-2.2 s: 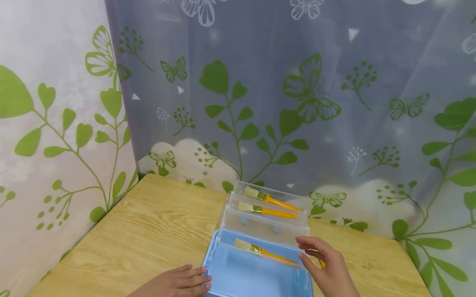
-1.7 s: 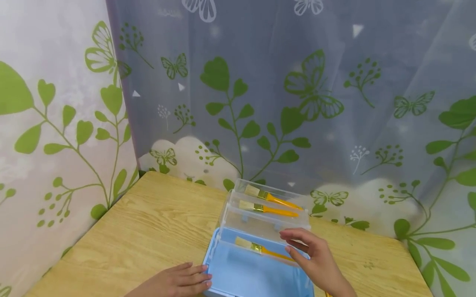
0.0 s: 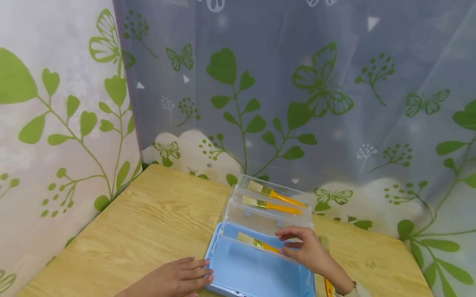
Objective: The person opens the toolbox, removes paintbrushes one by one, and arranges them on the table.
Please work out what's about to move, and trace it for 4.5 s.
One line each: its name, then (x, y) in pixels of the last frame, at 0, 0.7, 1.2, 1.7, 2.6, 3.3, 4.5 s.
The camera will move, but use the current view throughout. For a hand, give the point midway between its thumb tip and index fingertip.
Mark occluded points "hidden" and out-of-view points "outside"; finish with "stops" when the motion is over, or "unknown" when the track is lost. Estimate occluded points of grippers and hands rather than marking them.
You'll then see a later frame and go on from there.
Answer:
narrow orange-handled paintbrush: (268, 247) (269, 246) (274, 236) (270, 239) (271, 241) (271, 236) (288, 241)
right hand: (276, 237) (275, 237) (278, 237) (277, 237) (275, 240) (274, 236) (292, 242)

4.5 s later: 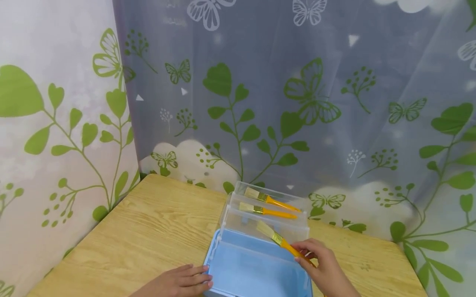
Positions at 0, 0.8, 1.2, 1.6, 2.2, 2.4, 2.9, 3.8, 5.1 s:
narrow orange-handled paintbrush: (285, 244) (310, 258) (314, 263) (326, 274) (336, 273) (343, 274) (347, 273) (345, 277) (339, 276)
right hand: (289, 246) (311, 259) (315, 264) (323, 268) (334, 275) (339, 274) (342, 273) (336, 280) unknown

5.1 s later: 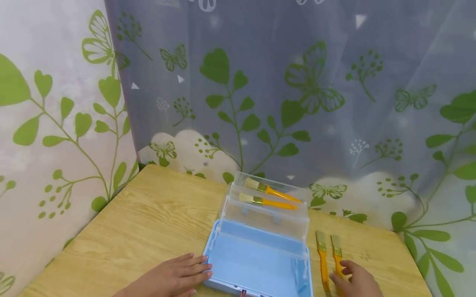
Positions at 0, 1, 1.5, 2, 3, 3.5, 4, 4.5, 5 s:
wide orange-handled paintbrush: (271, 191) (271, 191) (271, 191) (271, 191) (272, 188) (273, 188) (281, 185) (294, 198) (323, 222)

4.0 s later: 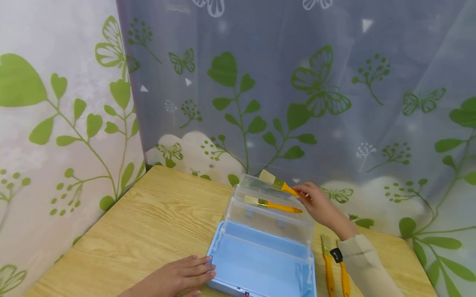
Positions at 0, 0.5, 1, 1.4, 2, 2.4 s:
wide orange-handled paintbrush: (286, 188) (299, 201) (329, 225) (342, 244) (354, 252) (362, 257)
right hand: (291, 193) (303, 206) (328, 229) (341, 245) (353, 256) (360, 260)

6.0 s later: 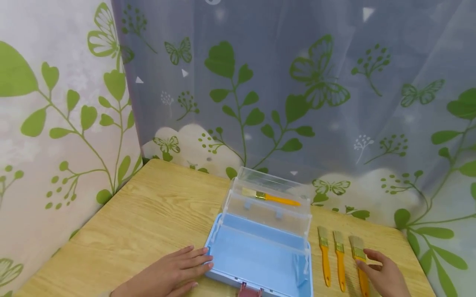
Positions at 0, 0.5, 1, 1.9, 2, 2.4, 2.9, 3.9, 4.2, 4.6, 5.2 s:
right hand: (352, 249) (325, 217) (299, 201) (286, 198) (287, 198) (285, 201) (281, 201) (280, 196) (279, 199) (281, 200) (282, 202)

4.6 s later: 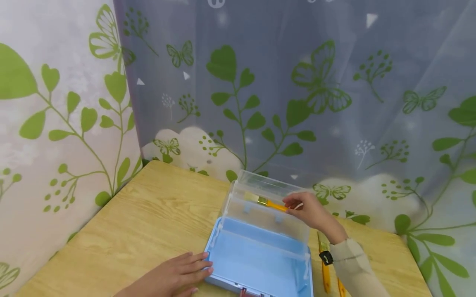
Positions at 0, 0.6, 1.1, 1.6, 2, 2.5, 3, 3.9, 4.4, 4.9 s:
narrow orange-handled paintbrush: (272, 205) (272, 203) (273, 203) (273, 203) (274, 203) (276, 203) (281, 201) (302, 210) (317, 225) (330, 240)
right hand: (282, 204) (282, 207) (283, 207) (282, 206) (282, 206) (284, 208) (287, 207) (305, 215) (319, 231) (330, 245)

